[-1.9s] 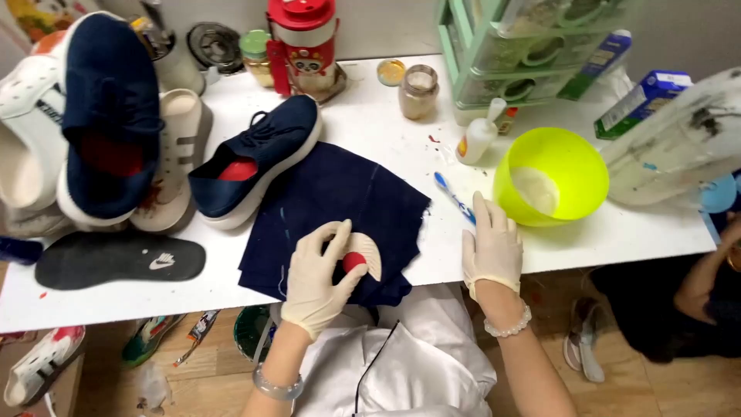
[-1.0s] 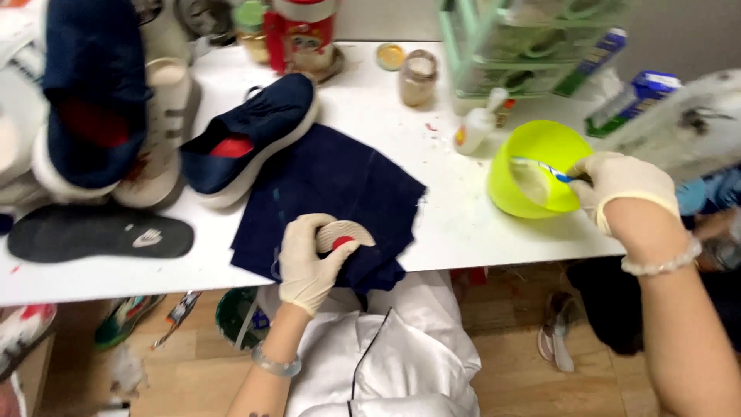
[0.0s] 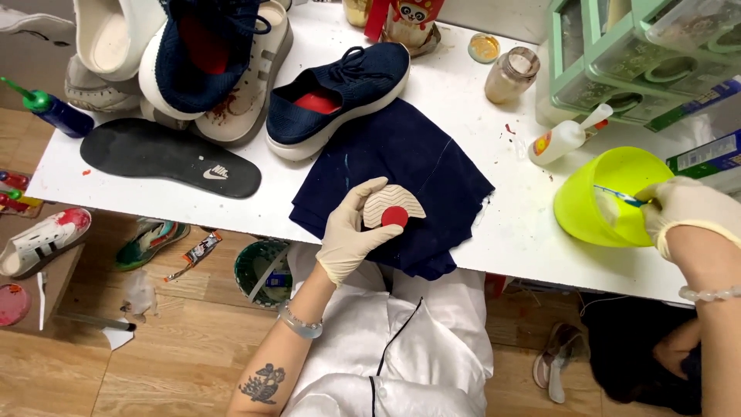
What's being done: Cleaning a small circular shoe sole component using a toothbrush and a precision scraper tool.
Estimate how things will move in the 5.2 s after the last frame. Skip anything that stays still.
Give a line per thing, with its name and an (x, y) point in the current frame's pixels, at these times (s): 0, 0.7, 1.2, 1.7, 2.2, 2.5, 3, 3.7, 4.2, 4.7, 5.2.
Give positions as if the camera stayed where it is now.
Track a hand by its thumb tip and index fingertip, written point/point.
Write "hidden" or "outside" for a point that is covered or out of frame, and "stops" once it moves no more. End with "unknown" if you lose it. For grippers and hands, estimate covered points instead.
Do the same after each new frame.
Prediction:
blue and white toothbrush: (629, 199) (709, 189) (585, 229) (447, 230) (444, 236) (443, 231) (446, 229) (429, 233) (428, 231) (427, 227) (426, 223)
left hand: (400, 229)/(385, 182) (399, 229)/(384, 181) (403, 223)/(402, 189) (409, 219)/(392, 189) (407, 219)/(389, 189) (406, 219)/(388, 190) (403, 219)/(387, 191) (406, 219)/(391, 190) (409, 220)/(392, 189) (409, 220)/(392, 189) (407, 223)/(385, 184)
right hand: (650, 208)/(643, 200) outside/(721, 192) (607, 266)/(601, 239) (472, 259)/(461, 233) (466, 272)/(457, 247) (464, 267)/(457, 240) (468, 264)/(460, 233) (450, 264)/(438, 240) (451, 263)/(439, 240) (452, 256)/(439, 236) (450, 252)/(439, 239)

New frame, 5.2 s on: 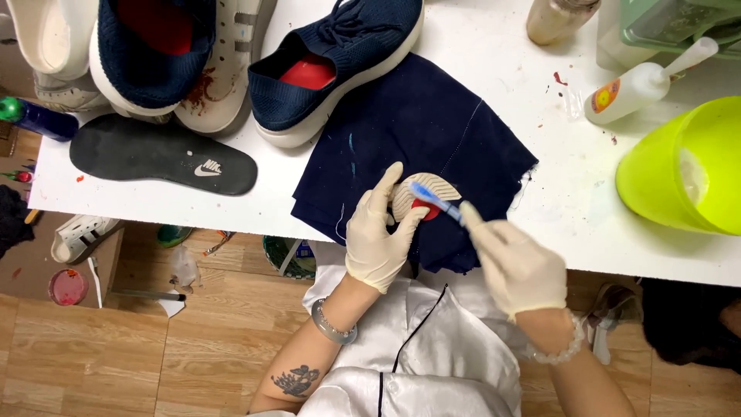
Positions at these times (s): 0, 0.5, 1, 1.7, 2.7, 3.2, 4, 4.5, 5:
blue and white toothbrush: (448, 208) (443, 205) (448, 209) (462, 221) (477, 212) (477, 215) (484, 192) (504, 192) (492, 195)
left hand: (425, 211)/(396, 168) (425, 211)/(395, 167) (423, 211)/(394, 167) (422, 212)/(396, 170) (425, 211)/(400, 172) (426, 210)/(406, 175) (425, 206)/(415, 175) stops
right hand: (477, 243)/(464, 227) (472, 238)/(459, 223) (477, 245)/(466, 231) (494, 257)/(474, 229) (509, 247)/(490, 215) (513, 245)/(495, 222) (504, 193)/(493, 179) (525, 198)/(517, 181) (513, 200)/(507, 185)

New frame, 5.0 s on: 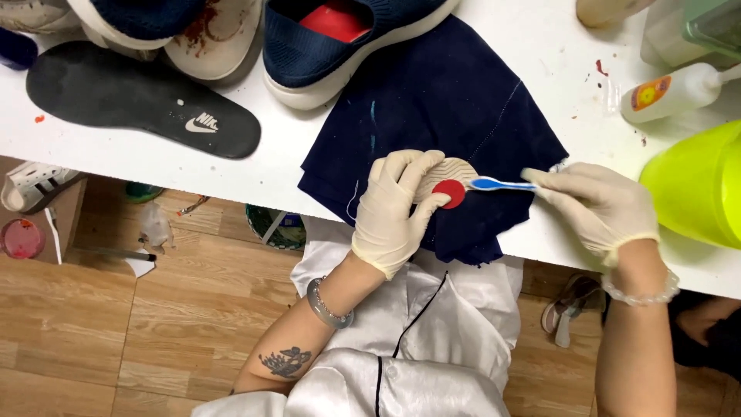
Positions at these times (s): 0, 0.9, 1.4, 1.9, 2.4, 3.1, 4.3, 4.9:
blue and white toothbrush: (515, 185) (500, 184) (525, 187) (521, 192) (499, 188) (524, 204) (479, 173) (457, 172)
beige ridged sole piece with red circle: (445, 183) (446, 183) (446, 184) (446, 183) (449, 184) (459, 189) hidden (435, 166)
right hand: (538, 194)/(534, 177) (528, 189)/(518, 170) (549, 197)/(542, 180) (544, 198)/(537, 183) (526, 196)/(517, 179) (558, 216)/(538, 198) (515, 183)/(490, 164) (494, 176)/(472, 160)

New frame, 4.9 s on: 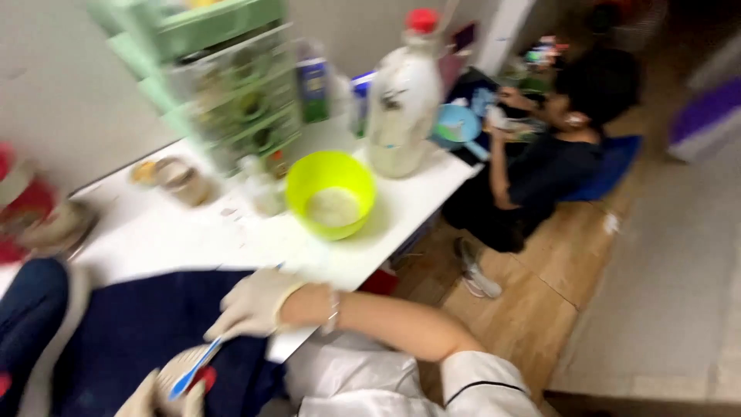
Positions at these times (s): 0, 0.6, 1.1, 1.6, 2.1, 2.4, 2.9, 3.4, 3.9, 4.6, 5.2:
blue and white toothbrush: (199, 364) (224, 320) (238, 317) (236, 321) (233, 327) (251, 315) (252, 318) (249, 318) (240, 327) (249, 316) (244, 323)
beige ridged sole piece with red circle: (186, 375) (178, 389) stops
left hand: (198, 382)/(148, 375) (182, 396)/(150, 384) stops
right hand: (221, 339)/(209, 340) (241, 306)/(227, 305) (254, 307)/(238, 303) (253, 310)/(237, 308) (250, 316)/(233, 312) (268, 307)/(254, 302) (269, 309)/(254, 307) (267, 308)/(253, 306) (259, 316)/(241, 311) (265, 307)/(250, 305) (261, 310)/(246, 310)

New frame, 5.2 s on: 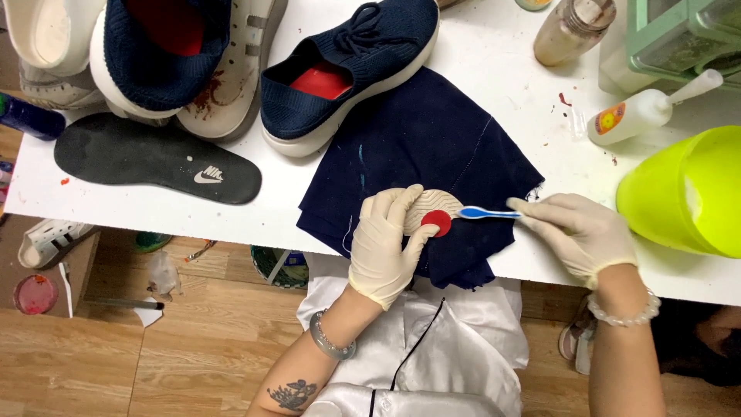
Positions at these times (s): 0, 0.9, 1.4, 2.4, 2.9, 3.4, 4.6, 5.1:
blue and white toothbrush: (499, 213) (499, 217) (489, 216) (486, 215) (495, 218) (505, 213) (476, 216) (475, 215)
right hand: (526, 221)/(512, 205) (526, 226)/(515, 211) (515, 221)/(505, 205) (514, 221)/(501, 202) (522, 225)/(510, 206) (528, 222)/(519, 206) (505, 220)/(492, 205) (506, 219)/(492, 203)

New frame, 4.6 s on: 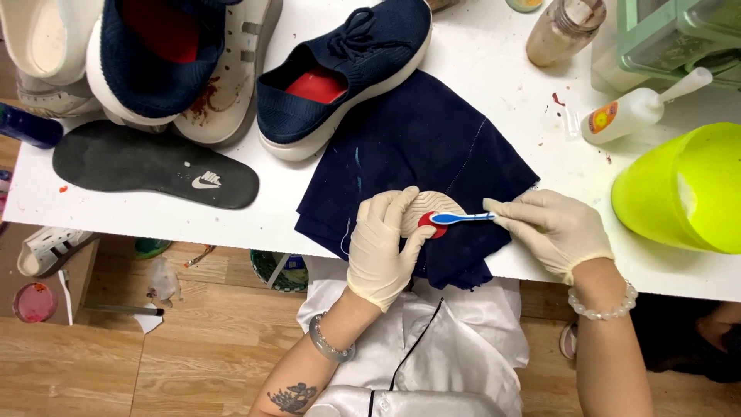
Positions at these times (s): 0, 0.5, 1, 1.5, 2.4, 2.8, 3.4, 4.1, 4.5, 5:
blue and white toothbrush: (472, 217) (471, 215) (478, 216) (481, 216) (472, 215) (480, 216) (476, 216) (477, 214) (488, 216) (520, 198)
right hand: (501, 220)/(488, 205) (502, 219)/(488, 203) (505, 219)/(492, 204) (509, 220)/(495, 203) (503, 219)/(488, 204) (508, 222)/(497, 204) (505, 220)/(493, 204) (503, 220)/(495, 212) (510, 220)/(502, 210) (540, 213)/(537, 201)

